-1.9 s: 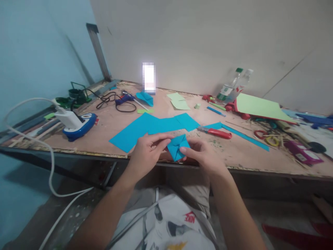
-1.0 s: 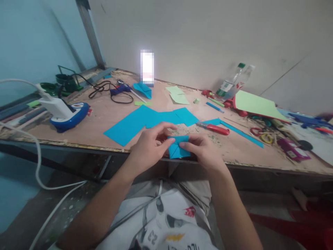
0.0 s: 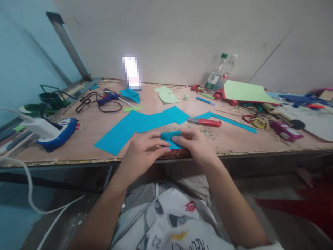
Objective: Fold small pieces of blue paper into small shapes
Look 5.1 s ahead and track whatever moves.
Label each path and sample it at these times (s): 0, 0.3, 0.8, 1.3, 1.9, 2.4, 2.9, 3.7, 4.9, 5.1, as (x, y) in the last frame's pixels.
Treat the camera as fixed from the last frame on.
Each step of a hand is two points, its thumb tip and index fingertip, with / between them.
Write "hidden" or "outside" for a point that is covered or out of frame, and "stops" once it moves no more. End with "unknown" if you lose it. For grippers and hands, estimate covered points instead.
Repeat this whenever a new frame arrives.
small folded blue paper: (172, 140) (170, 139) (165, 133) (165, 135) (166, 136) (168, 136) stops
left hand: (168, 146)/(169, 147) (167, 142)/(166, 145) (163, 138)/(161, 140) (163, 138)/(160, 140) (163, 139)/(157, 140) (167, 138)/(161, 131) (166, 138)/(163, 148) (167, 138)/(161, 138) (168, 139)/(161, 136) (171, 138)/(164, 146)
right hand: (171, 138)/(170, 140) (170, 137)/(169, 139) (170, 142)/(173, 139) (169, 140)/(173, 139) (170, 141)/(176, 129) (169, 140)/(173, 146) (169, 140)/(180, 148) (170, 139)/(173, 144) (171, 136)/(176, 144) (170, 139)/(175, 146)

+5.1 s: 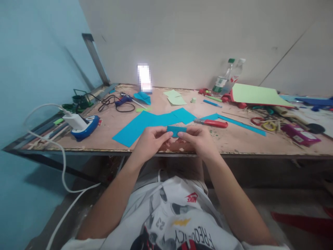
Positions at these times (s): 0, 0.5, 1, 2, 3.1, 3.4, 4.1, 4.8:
right hand: (176, 134)/(181, 140) (176, 135)/(180, 142) (176, 136)/(179, 143) (174, 139)/(178, 145) (178, 135)/(178, 140) (179, 138)/(179, 141) (181, 139)/(181, 137) (177, 138)/(182, 145)

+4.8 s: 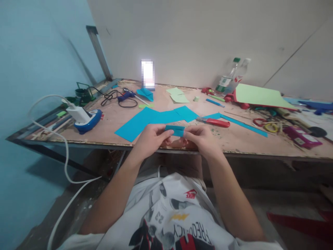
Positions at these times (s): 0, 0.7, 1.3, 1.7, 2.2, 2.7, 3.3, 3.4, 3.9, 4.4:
right hand: (179, 135)/(184, 142) (176, 134)/(183, 143) (177, 132)/(184, 141) (179, 130)/(183, 140) (180, 129)/(184, 139) (179, 131)/(182, 140) (174, 137)/(175, 140) (175, 137)/(175, 139) (176, 137)/(177, 142) (178, 133)/(178, 137)

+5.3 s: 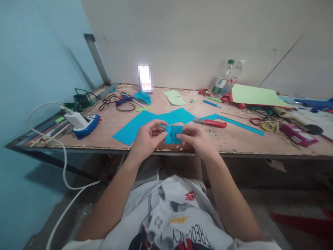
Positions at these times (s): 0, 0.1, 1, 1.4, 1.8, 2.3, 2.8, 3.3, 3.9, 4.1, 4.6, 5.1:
left hand: (169, 132)/(167, 126) (168, 132)/(166, 128) (170, 135)/(160, 128) (171, 135)/(163, 130) (171, 135)/(166, 131) (165, 137)/(175, 134) (170, 139)/(176, 139) (172, 135)/(170, 137) (171, 134)/(167, 135) (172, 133)/(165, 132) (173, 133)/(168, 141) (172, 132)/(168, 142)

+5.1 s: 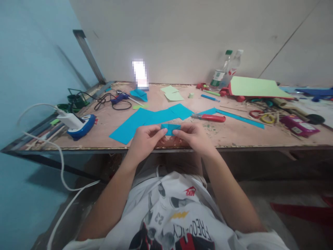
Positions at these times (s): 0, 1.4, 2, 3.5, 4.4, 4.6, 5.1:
small folded blue paper: (171, 129) (174, 126) (173, 126) (169, 129) (163, 124) stops
left hand: (169, 129)/(165, 139) (168, 131)/(163, 130) (170, 129)/(164, 129) (170, 130)/(163, 139) (164, 125)/(159, 135) (164, 126)/(161, 136) (165, 126)/(162, 136)
right hand: (171, 131)/(175, 139) (175, 127)/(177, 136) (175, 127)/(177, 137) (168, 136)/(175, 142) (171, 130)/(174, 130) (171, 132)/(173, 132) (171, 130)/(175, 135)

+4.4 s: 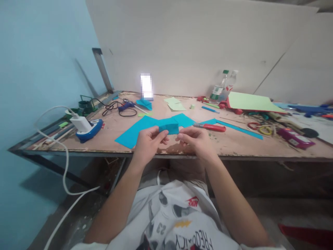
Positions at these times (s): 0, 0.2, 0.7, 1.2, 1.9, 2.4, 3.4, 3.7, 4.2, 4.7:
small folded blue paper: (169, 129) (170, 130) (171, 130) (177, 133) (181, 134) (178, 132) (178, 134) (175, 135) (175, 140) (172, 139)
left hand: (170, 130)/(165, 140) (170, 131)/(166, 141) (171, 132)/(167, 141) (176, 136)/(172, 145) (177, 138)/(172, 147) (172, 136)/(166, 145) (177, 141)/(175, 135) (170, 133)/(170, 128) (177, 138)/(172, 134) (172, 135)/(169, 132)
right hand: (177, 135)/(178, 136) (177, 137)/(178, 138) (177, 135)/(180, 141) (177, 136)/(182, 146) (174, 140)/(179, 148) (183, 129)/(182, 134) (176, 139)/(178, 139) (175, 140)/(177, 140) (176, 145)/(178, 146) (173, 144)/(177, 147)

